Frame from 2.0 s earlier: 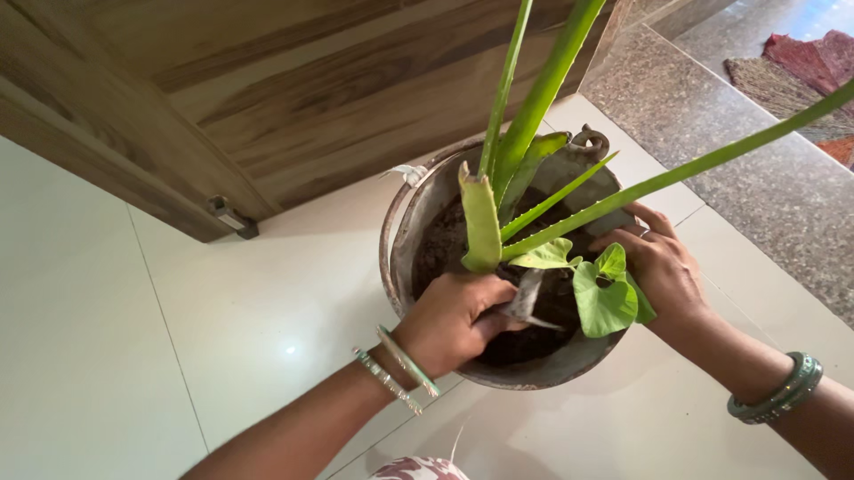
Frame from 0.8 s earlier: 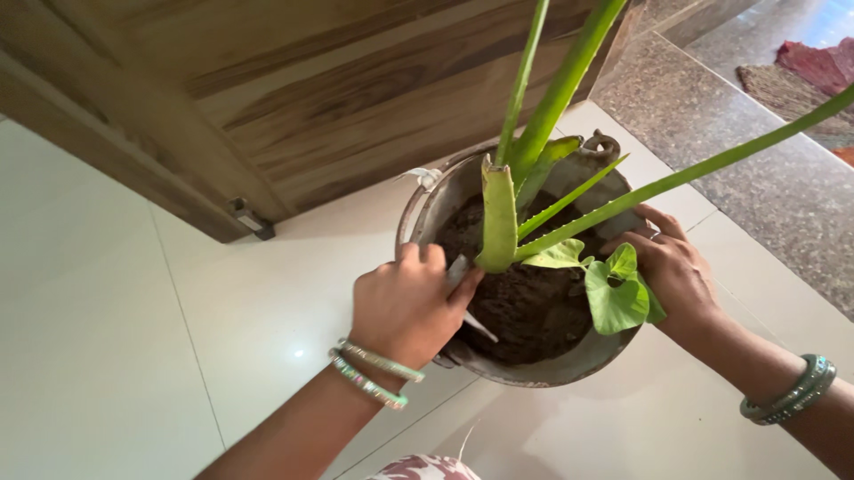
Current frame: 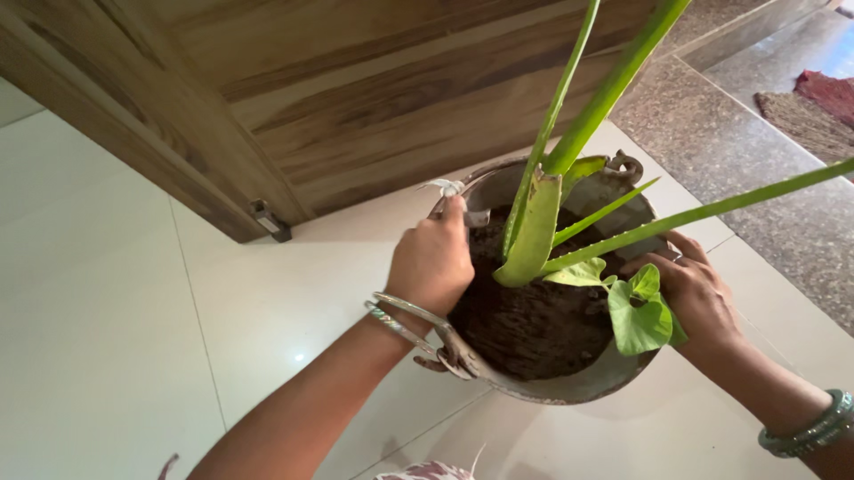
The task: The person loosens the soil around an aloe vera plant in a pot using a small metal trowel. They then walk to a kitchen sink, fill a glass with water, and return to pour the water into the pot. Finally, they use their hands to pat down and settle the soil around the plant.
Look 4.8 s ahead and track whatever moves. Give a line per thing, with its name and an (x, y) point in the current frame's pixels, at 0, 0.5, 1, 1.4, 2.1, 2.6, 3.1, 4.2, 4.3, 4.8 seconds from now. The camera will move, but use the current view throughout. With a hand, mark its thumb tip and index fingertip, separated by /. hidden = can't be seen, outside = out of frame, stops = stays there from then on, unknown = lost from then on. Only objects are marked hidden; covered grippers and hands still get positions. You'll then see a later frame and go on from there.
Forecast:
small metal trowel: (475, 217) (489, 186) (524, 181) (538, 150) (613, 150) (621, 198) (611, 199) (630, 200) (631, 207) (648, 165)
left hand: (456, 234)/(455, 197) (469, 207)/(479, 165) (502, 196)/(520, 163) (523, 153)/(542, 135) (498, 203)/(484, 166) (446, 234)/(464, 163) (448, 236)/(458, 166) (452, 202)/(467, 160) (460, 147)/(469, 99) outside
right hand: (638, 305)/(628, 270) (643, 266)/(631, 243) (638, 193)/(629, 173) (580, 135)/(573, 122) (619, 143)/(600, 123) (650, 216)/(633, 169) (623, 210)/(608, 180) (653, 237)/(633, 188) (656, 240)/(637, 195) (686, 220)/(657, 149)

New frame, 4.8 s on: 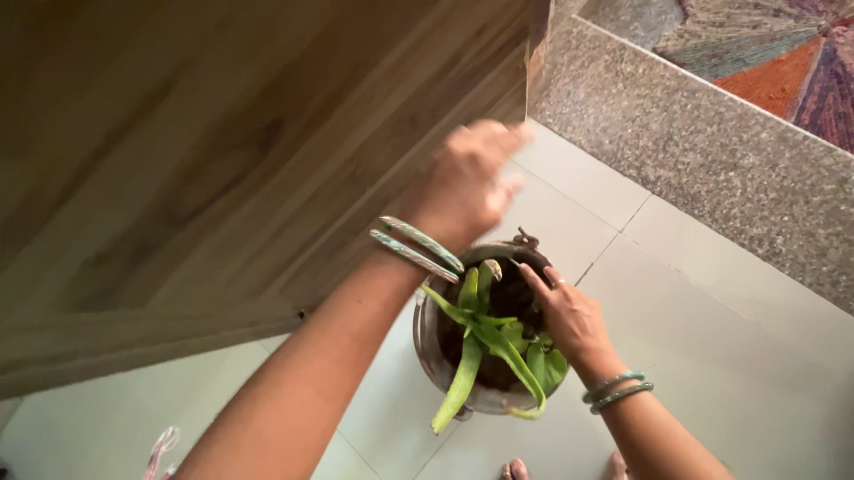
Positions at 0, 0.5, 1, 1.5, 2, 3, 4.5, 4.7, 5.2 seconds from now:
small metal trowel: (524, 273) (540, 265) (526, 270) (508, 264) (522, 275) (492, 264) (493, 258) (488, 262) (519, 267)
left hand: (515, 170)/(530, 113) (371, 190)/(351, 176) (482, 247)/(481, 240) (495, 275)/(488, 274) (493, 287)/(489, 279) (492, 291)/(478, 271) (489, 290)/(467, 249) stops
right hand: (555, 306)/(526, 263) (560, 285)/(557, 270) (553, 288)/(550, 279) (527, 288)/(521, 272) (542, 294)/(535, 278) (508, 294)/(505, 272) (519, 286)/(506, 263) (511, 280)/(500, 262) (540, 304)/(530, 269)

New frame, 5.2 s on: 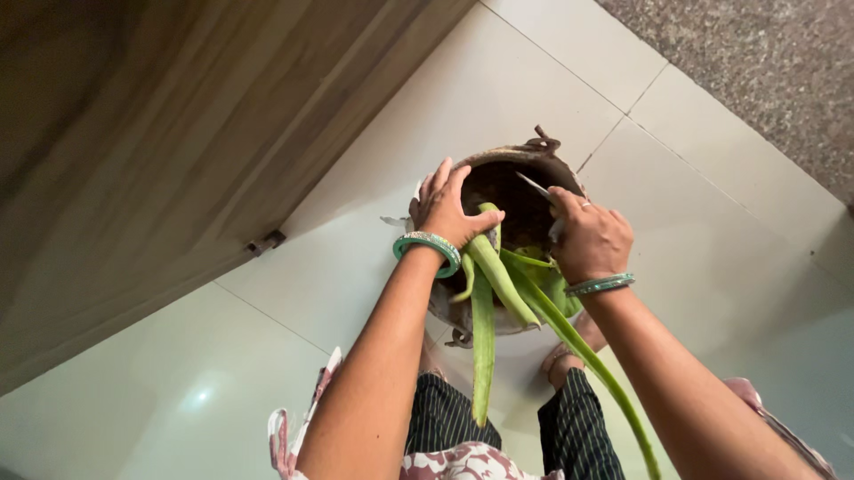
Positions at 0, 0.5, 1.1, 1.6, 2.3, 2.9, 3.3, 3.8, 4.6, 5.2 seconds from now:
small metal trowel: (538, 188) (537, 197) (508, 178) (560, 224) (555, 208) (522, 205) (511, 187) (507, 197) (479, 190) (490, 189)
left hand: (500, 221)/(465, 170) (502, 219)/(468, 168) (498, 219)/(464, 167) (497, 227)/(466, 178) (502, 228)/(470, 181) (499, 224)/(468, 178) (501, 222)/(468, 175) (506, 224)/(506, 152) (453, 210)/(466, 184) (462, 206)/(463, 200)
right hand: (563, 232)/(553, 191) (560, 231)/(551, 194) (540, 207)/(525, 176) (582, 259)/(579, 229) (571, 257)/(577, 221) (548, 239)/(545, 213) (540, 217)/(531, 191) (515, 186)/(505, 166) (520, 239)/(498, 198) (516, 277)/(494, 253)

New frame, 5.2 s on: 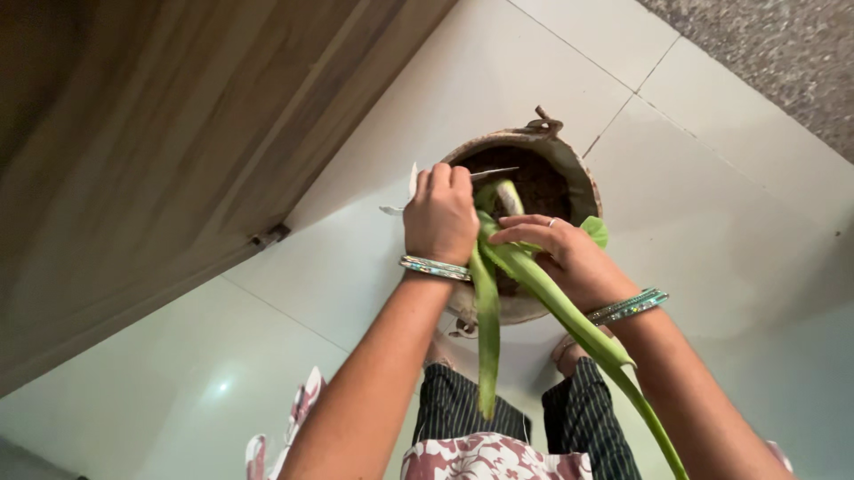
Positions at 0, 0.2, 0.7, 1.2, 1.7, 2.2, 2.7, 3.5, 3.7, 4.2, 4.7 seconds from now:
small metal trowel: (488, 175) (478, 177) (467, 177) (451, 177) (453, 187) (446, 187) (440, 193) (433, 210) (430, 193) (466, 168) (462, 174)
left hand: (460, 193)/(461, 187) (461, 200)/(460, 185) (446, 195)/(448, 187) (437, 214)/(436, 201) (439, 210)/(441, 207) (440, 199)/(439, 163) (458, 240)/(426, 188) (440, 266)/(423, 215) (431, 246)/(414, 188) (453, 212)/(462, 160) (443, 218)/(456, 166)
right hand: (515, 265)/(492, 241) (509, 267)/(490, 242) (579, 249)/(552, 212) (518, 235)/(498, 173) (519, 243)/(500, 195) (501, 250)/(480, 223) (517, 257)/(495, 228) (514, 257)/(497, 228) (515, 259)/(494, 232) stops

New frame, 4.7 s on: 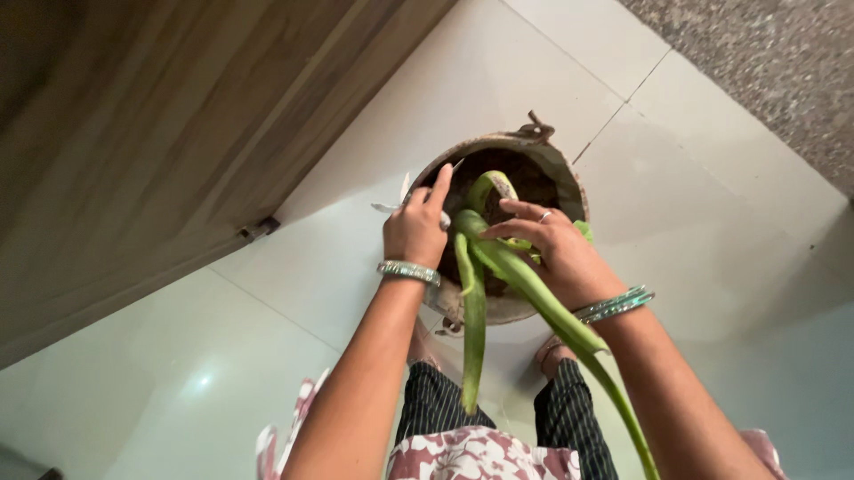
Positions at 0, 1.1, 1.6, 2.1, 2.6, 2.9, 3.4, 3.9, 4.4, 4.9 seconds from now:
small metal trowel: (452, 173) (429, 269) (448, 272) (426, 232) (435, 193) (460, 168) (508, 165) (526, 165) (507, 160) (531, 182)
left hand: (433, 216)/(447, 165) (449, 300)/(414, 257) (456, 304)/(436, 274) (432, 271)/(407, 231) (426, 228)/(421, 181) (433, 202)/(455, 152) (484, 171)/(520, 154) (511, 172)/(546, 149) (443, 163)/(438, 136) (417, 259)/(389, 243)
right hand: (503, 261)/(487, 235) (510, 259)/(489, 229) (606, 234)/(600, 221) (587, 242)/(584, 228) (560, 285)/(567, 268) (553, 289)/(559, 275) (551, 293)/(568, 269) (602, 211)/(620, 166) (537, 182)/(528, 161) (559, 211)/(555, 197)

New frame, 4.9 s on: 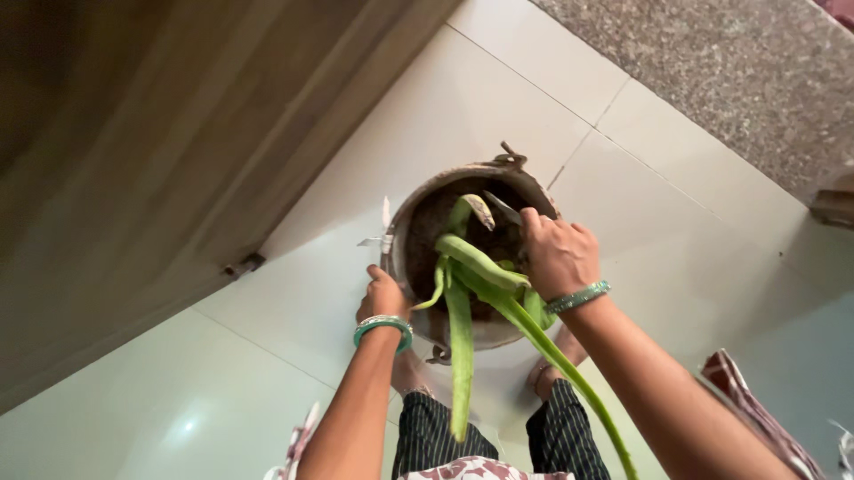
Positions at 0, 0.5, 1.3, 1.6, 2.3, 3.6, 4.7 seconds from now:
small metal trowel: (506, 209) (511, 216) (520, 222) (531, 222) (533, 224) (530, 221) (558, 235)
left hand: (402, 288)/(374, 274) (393, 290)/(366, 274) (400, 298)/(374, 281) (401, 287)/(378, 279) (398, 287)/(378, 276) (405, 288)/(372, 259) (448, 287)/(433, 279)
right hand: (535, 235)/(529, 222) (539, 243)/(532, 229) (551, 251)/(541, 228) (558, 257)/(555, 228) (547, 268)/(550, 238) (554, 263)/(561, 252) (575, 264)/(580, 242)

